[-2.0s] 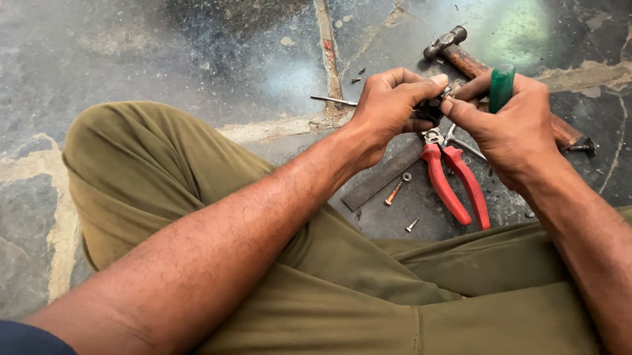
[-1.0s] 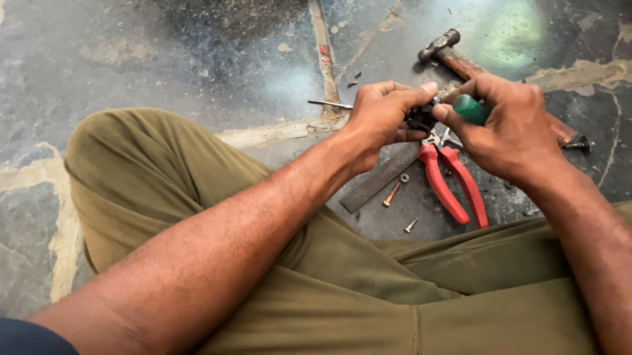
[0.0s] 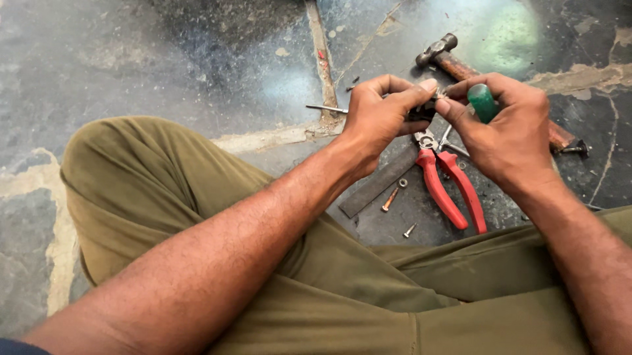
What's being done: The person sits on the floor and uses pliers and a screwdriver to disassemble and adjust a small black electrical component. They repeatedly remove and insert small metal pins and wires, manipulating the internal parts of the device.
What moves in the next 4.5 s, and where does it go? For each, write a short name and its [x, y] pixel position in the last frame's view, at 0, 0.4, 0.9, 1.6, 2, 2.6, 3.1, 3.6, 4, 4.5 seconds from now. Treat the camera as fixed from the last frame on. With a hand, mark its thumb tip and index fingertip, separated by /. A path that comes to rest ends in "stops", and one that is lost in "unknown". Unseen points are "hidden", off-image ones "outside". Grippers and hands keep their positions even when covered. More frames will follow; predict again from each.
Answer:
small black electrical component: [425, 106] [426, 112] [420, 99] [381, 62] [355, 67] [361, 75] [363, 76] [359, 72] [362, 57] [355, 60]
green and yellow screwdriver: [484, 106] [462, 120] [477, 108] [440, 164] stops
red-handled pliers: [445, 177] [445, 177] [445, 177] [435, 164] [446, 108] [415, 125] [412, 128] [411, 122] [390, 161] [435, 117]
left hand: [429, 85]/[419, 97] [433, 89]/[424, 101] [413, 73]/[413, 87] [364, 37]/[387, 52] [354, 37]/[362, 60] [361, 44]/[367, 71] [354, 48]/[362, 71] [340, 44]/[354, 78] [338, 16]/[350, 48] [344, 26]/[363, 56]
right hand: [442, 103]/[453, 93] [439, 109]/[453, 99] [446, 106]/[457, 93] [428, 183]/[459, 144] [430, 142]/[428, 117] [417, 149]/[438, 148] [411, 143]/[433, 165] [427, 142]/[420, 138] [398, 178]/[424, 182] [433, 118]/[428, 121]

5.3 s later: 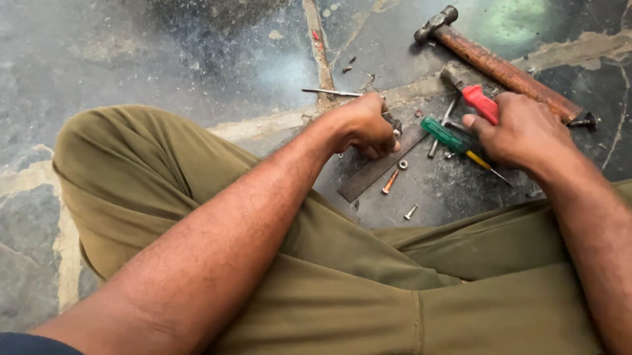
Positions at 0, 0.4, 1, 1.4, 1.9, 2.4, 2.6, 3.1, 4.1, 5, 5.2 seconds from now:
small black electrical component: [391, 125] [396, 129] [400, 119] [408, 91] [415, 88] [414, 60] [422, 55] [436, 66] [452, 73] [385, 53] [383, 56]
green and yellow screwdriver: [464, 150] [464, 150] [486, 86] [532, 35] [512, 51] [525, 58] [529, 66] [485, 105] [477, 132] [413, 119] [386, 130]
red-handled pliers: [476, 98] [479, 110] [485, 122] stops
left hand: [399, 150]/[390, 143] [392, 152]/[392, 116] [401, 121]/[405, 104] [396, 78]/[415, 99] [425, 64]/[423, 73] [427, 70]/[404, 39] [436, 65]/[409, 41] [429, 81]/[437, 31] [461, 96]/[464, 54] [385, 17]/[392, 44] [389, 24]/[384, 40]
right hand: [464, 120]/[497, 120] [449, 134]/[471, 117] [505, 61]/[534, 24] [578, 35]/outside [561, 39]/[566, 35] [579, 48]/[600, 25] [579, 51]/[558, 52] [452, 76]/[451, 77] [484, 55]/[463, 73] [400, 146]/[396, 122] [394, 184]/[399, 120]

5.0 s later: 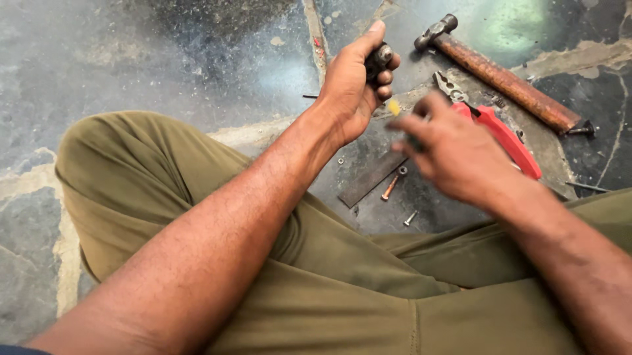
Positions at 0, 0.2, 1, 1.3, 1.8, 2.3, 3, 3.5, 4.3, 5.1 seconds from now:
small black electrical component: [378, 60] [377, 63] [368, 51] [360, 49] [372, 50] [381, 52] [385, 43] [365, 41] [379, 52] [371, 53]
green and yellow screwdriver: [403, 128] [383, 136] stops
red-handled pliers: [481, 121] [481, 121] [446, 88] [376, 147] [380, 126] [415, 102] [432, 101] [450, 73] [456, 88] [452, 85]
left hand: [378, 24]/[385, 51] [381, 31]/[378, 47] [368, 13]/[358, 48] [354, 15]/[350, 36] [368, 16]/[363, 31] [391, 30]/[378, 41] [391, 35]/[382, 30] [355, 12]/[363, 32] [383, 23]/[383, 32] [374, 18]/[377, 37]
right hand: [395, 151]/[391, 128] [390, 189]/[394, 125] [445, 127]/[439, 102] [414, 122]/[386, 137] [424, 98]/[394, 118] [442, 85]/[398, 101] [441, 93]/[407, 103] [430, 100]/[423, 96] [455, 112]/[467, 98] [468, 110]/[470, 87]

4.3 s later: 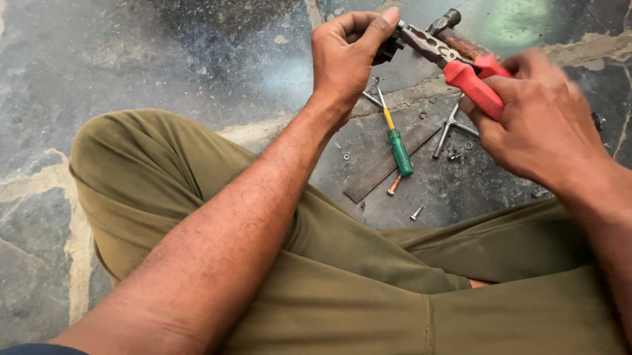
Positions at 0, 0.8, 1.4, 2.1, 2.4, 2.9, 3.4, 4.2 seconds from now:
small black electrical component: [387, 45] [378, 47] [392, 49] [369, 71] [368, 69] [371, 59] [373, 56] [382, 57]
red-handled pliers: [474, 77] [475, 71] [456, 107] [478, 56] [453, 71] [465, 63] [483, 47] [435, 98]
left hand: [391, 15]/[391, 25] [381, 11]/[384, 31] [398, 18]/[399, 34] [356, 53]/[379, 64] [356, 56]/[377, 65] [351, 39]/[373, 59] [353, 30]/[377, 59] [367, 24]/[378, 59]
right hand: [464, 105]/[476, 90] [478, 102]/[480, 79] [465, 116]/[443, 135] [457, 93]/[488, 82] [437, 114]/[470, 90] [446, 87]/[462, 114] [458, 93]/[485, 84] [429, 132]/[449, 106]

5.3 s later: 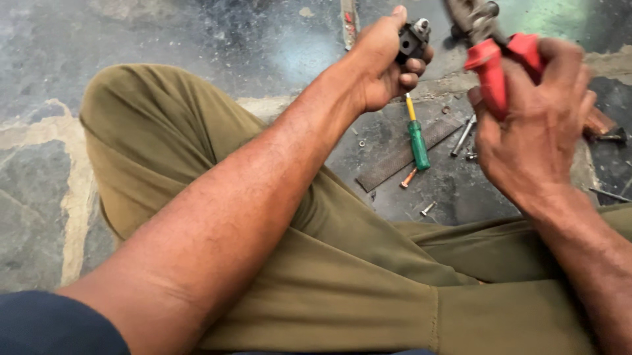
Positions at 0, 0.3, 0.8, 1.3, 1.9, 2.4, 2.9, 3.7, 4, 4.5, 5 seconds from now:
small black electrical component: [413, 40] [409, 47] [409, 49] [409, 58] [402, 38] [409, 62] [407, 59] [381, 44] [386, 44] [396, 45] [396, 49]
green and yellow screwdriver: [413, 123] [413, 123] [413, 123] [413, 123] [413, 123] [413, 123] [421, 125] [445, 83] [441, 86] [442, 88] [462, 82]
red-handled pliers: [500, 59] [479, 75] [483, 71] [475, 69] [567, 139] [586, 100] [596, 102] stops
left hand: [400, 8]/[421, 36] [402, 11]/[425, 38] outside/[424, 37] [438, 4]/[424, 49] outside/[405, 40] [428, 26]/[414, 59] [410, 27]/[410, 48] [370, 6]/[384, 30] [376, 5]/[389, 30] [394, 8]/[385, 29] [399, 10]/[387, 32]
right hand: [489, 109]/[498, 85] [492, 112]/[487, 90] [494, 103]/[493, 83] [468, 114]/[488, 71] [589, 100]/[569, 110] [485, 104]/[522, 82] [427, 130]/[449, 103] [446, 85]/[442, 67] [446, 84]/[430, 85] [453, 83]/[429, 99] [473, 78]/[464, 87]

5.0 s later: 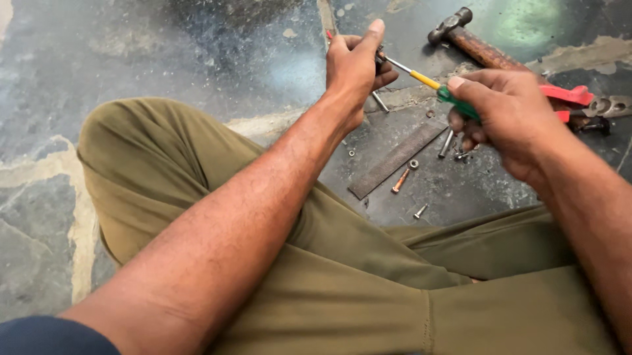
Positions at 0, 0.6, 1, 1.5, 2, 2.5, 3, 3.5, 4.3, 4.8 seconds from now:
small black electrical component: [379, 59] [378, 56] [380, 56] [381, 56] [377, 57] [417, 77] [420, 80] [421, 79] [446, 70] [452, 66]
green and yellow screwdriver: [441, 90] [424, 91] [416, 103] [431, 78] [441, 66] [477, 64] [472, 69] [481, 66] [497, 58] [523, 49]
left hand: [379, 23]/[369, 44] [365, 20]/[387, 44] [363, 24]/[387, 47] [365, 26]/[391, 47] [363, 29]/[386, 48] [423, 35]/[427, 74] [434, 42]/[432, 80] [426, 33]/[425, 59] [453, 50]/[445, 59] [453, 45]/[449, 50]
right hand: [454, 84]/[447, 93] [421, 113]/[431, 80] [422, 108]/[435, 95] [435, 88]/[449, 103] [445, 79]/[449, 93] [443, 77]/[442, 77] [442, 81]/[445, 83] [441, 78]/[443, 86] [464, 66]/[462, 79] [471, 59]/[469, 62]

